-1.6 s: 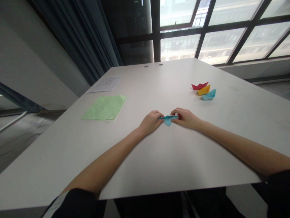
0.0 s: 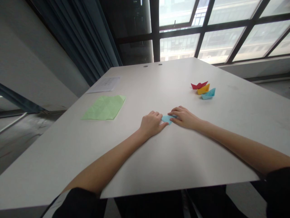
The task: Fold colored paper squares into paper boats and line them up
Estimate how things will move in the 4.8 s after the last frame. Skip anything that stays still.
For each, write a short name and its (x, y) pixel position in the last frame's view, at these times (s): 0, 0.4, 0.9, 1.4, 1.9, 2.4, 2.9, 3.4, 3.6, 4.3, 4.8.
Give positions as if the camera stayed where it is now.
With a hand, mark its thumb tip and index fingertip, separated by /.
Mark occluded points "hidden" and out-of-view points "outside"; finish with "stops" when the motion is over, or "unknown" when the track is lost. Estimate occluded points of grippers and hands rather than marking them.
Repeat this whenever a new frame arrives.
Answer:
light blue origami paper boat: (167, 119) (168, 111) (165, 112) (168, 115) (166, 119) (166, 118) (166, 115) (167, 116) stops
left hand: (168, 124)/(161, 121) (167, 119)/(167, 118) (167, 113)/(162, 114) (163, 117)/(166, 111) (160, 120)/(166, 119) (166, 121)/(164, 118) (166, 118)/(164, 112) (166, 112)/(166, 112) (164, 112)/(164, 111) (164, 114)/(165, 113) (165, 115)/(165, 115)
right hand: (171, 120)/(168, 116) (171, 115)/(173, 114) (169, 117)/(167, 117) (171, 113)/(171, 110) (174, 119)/(169, 118) (170, 119)/(168, 118) (169, 115)/(168, 112) (170, 111)/(169, 111) (171, 110)/(170, 111) (171, 114)/(171, 114) (169, 115)/(167, 113)

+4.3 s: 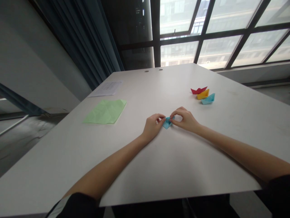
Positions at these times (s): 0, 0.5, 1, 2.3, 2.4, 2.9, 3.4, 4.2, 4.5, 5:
light blue origami paper boat: (168, 123) (168, 123) (169, 123) (170, 114) (169, 114) (167, 117) (167, 122) (167, 125) (167, 123) (167, 119)
left hand: (165, 120)/(166, 119) (166, 120)/(166, 121) (165, 119)/(166, 118) (166, 117)/(163, 112) (166, 118)/(163, 112) (169, 121)/(165, 113) (173, 126)/(169, 121) (169, 120)/(168, 123) (168, 118)/(166, 125) (165, 115)/(162, 122)
right hand: (172, 120)/(171, 120) (170, 121)/(167, 119) (170, 119)/(170, 119) (171, 115)/(172, 114) (171, 115)/(172, 115) (169, 120)/(170, 120) (171, 113)/(171, 115) (169, 118)/(171, 119) (171, 115)/(170, 118) (170, 117)/(169, 113)

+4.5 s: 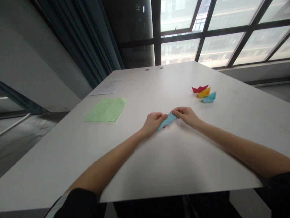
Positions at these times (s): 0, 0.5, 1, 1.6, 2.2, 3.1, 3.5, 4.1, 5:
light blue origami paper boat: (168, 120) (168, 116) (170, 113) (169, 120) (170, 122) (171, 123) (171, 122) (173, 121) (219, 102)
left hand: (168, 115)/(167, 122) (166, 112)/(162, 120) (168, 114)/(166, 118) (166, 117)/(167, 116) (167, 122)/(168, 119) (171, 125)/(168, 118) (173, 130)/(166, 111) (170, 133)/(162, 113) (170, 132)/(163, 113)
right hand: (172, 112)/(171, 115) (171, 114)/(170, 110) (171, 112)/(170, 112) (173, 122)/(168, 119) (171, 122)/(169, 119) (172, 120)/(171, 120) (172, 122)/(171, 119) (175, 119)/(175, 119) (219, 102)/(219, 101)

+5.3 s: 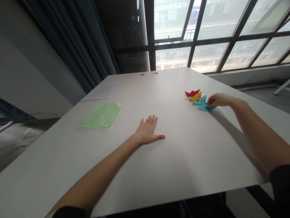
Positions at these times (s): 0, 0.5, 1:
right hand: (209, 106)/(209, 104) (209, 105)/(208, 103) (183, 109)/(181, 106)

